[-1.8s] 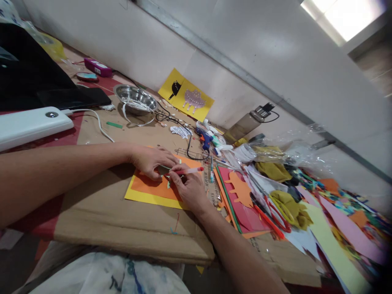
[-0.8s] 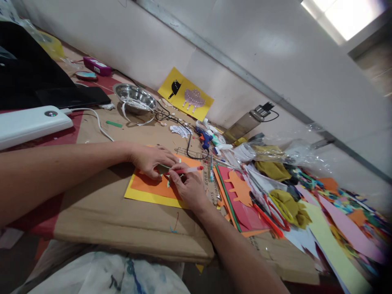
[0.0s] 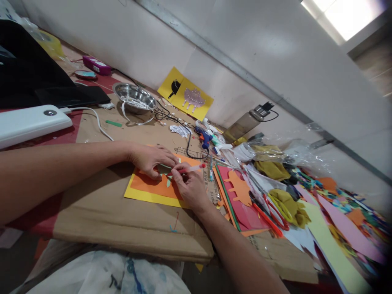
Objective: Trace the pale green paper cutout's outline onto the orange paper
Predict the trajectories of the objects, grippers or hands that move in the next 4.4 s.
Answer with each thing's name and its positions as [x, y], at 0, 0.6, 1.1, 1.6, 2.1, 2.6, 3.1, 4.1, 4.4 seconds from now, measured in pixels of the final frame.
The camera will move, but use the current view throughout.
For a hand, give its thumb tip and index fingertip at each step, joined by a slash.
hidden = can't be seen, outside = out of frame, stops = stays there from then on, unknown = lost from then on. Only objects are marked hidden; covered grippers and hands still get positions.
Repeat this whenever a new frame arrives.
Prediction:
red and clear pen: [189, 170] [190, 169] [190, 169] [190, 169] [188, 170] [188, 171] [188, 171] [196, 162] [196, 163]
left hand: [158, 179]/[175, 175] [158, 178]/[174, 175] [158, 178]/[174, 176] [158, 178]/[174, 175] [157, 179]/[176, 175] [158, 181]/[177, 175] [158, 178]/[176, 175] [169, 162]/[173, 159] [166, 171]/[166, 168]
right hand: [172, 170]/[172, 176] [173, 170]/[174, 176] [173, 170]/[174, 177] [172, 170]/[173, 176] [171, 171]/[170, 175] [169, 171]/[168, 175] [169, 171]/[169, 176] [185, 157]/[183, 165] [184, 158]/[183, 165]

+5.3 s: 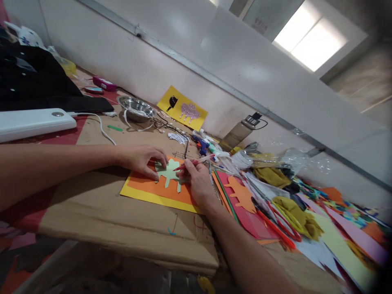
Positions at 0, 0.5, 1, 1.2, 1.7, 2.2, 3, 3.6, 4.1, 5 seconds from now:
red and clear pen: [195, 163] [209, 144] [209, 161] [203, 166] [202, 165] [203, 164] [209, 162] [224, 158] [207, 167] [195, 171]
left hand: [158, 180]/[164, 172] [158, 180]/[163, 173] [158, 178]/[163, 173] [157, 178]/[163, 173] [156, 179]/[162, 173] [161, 171]/[162, 174] [161, 172]/[162, 174] [162, 172]/[161, 173] [161, 171]/[162, 173] [159, 176]/[162, 171]
right hand: [181, 157]/[182, 166] [193, 137]/[192, 146] [197, 154]/[192, 159] [187, 161]/[183, 166] [187, 160]/[183, 167] [187, 160]/[184, 166] [194, 156]/[189, 162] [212, 147]/[205, 155] [190, 160]/[184, 164] [181, 169]/[174, 172]

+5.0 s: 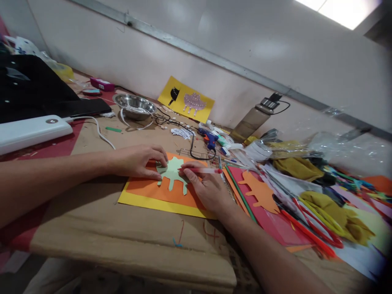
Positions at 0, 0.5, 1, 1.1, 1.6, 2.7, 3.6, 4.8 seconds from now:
left hand: [162, 177]/[165, 171] [154, 188]/[165, 174] [160, 175]/[162, 178] [159, 174]/[161, 178] [163, 178]/[157, 177] [152, 174]/[154, 170] [148, 158]/[150, 164] [162, 178]/[158, 176]

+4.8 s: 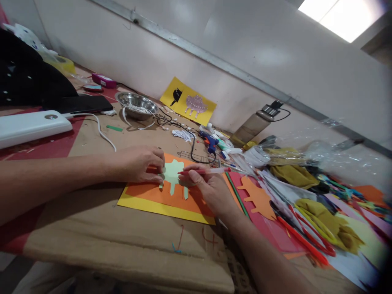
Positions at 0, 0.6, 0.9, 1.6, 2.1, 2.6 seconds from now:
red and clear pen: [205, 171] [223, 165] [220, 166] [215, 173] [193, 191] [190, 185]
left hand: [162, 180]/[158, 178] [161, 181]/[157, 176] [161, 181]/[158, 177] [162, 179]/[160, 176] [158, 171]/[159, 165] [158, 167]/[161, 155]
right hand: [186, 168]/[181, 173] [205, 156]/[200, 159] [202, 158]/[197, 160] [197, 164]/[191, 161] [176, 189]/[174, 174] [180, 179]/[185, 170]

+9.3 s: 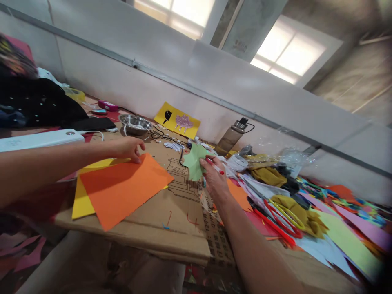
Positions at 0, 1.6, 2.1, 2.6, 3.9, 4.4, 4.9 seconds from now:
red and clear pen: [216, 167] [204, 170] [216, 166] [216, 167] [209, 179] hidden hidden
pale green paper cutout: [196, 161] [190, 165] [203, 157] [202, 157] [205, 170] stops
yellow paper sheet: [113, 186] [113, 186] [153, 182] [155, 180] [154, 183] stops
right hand: [199, 158]/[204, 157] [193, 161]/[197, 159] [206, 155]/[207, 154] [208, 155]/[209, 153] [209, 174]/[205, 169] [222, 167]/[226, 164] [214, 166]/[217, 161]

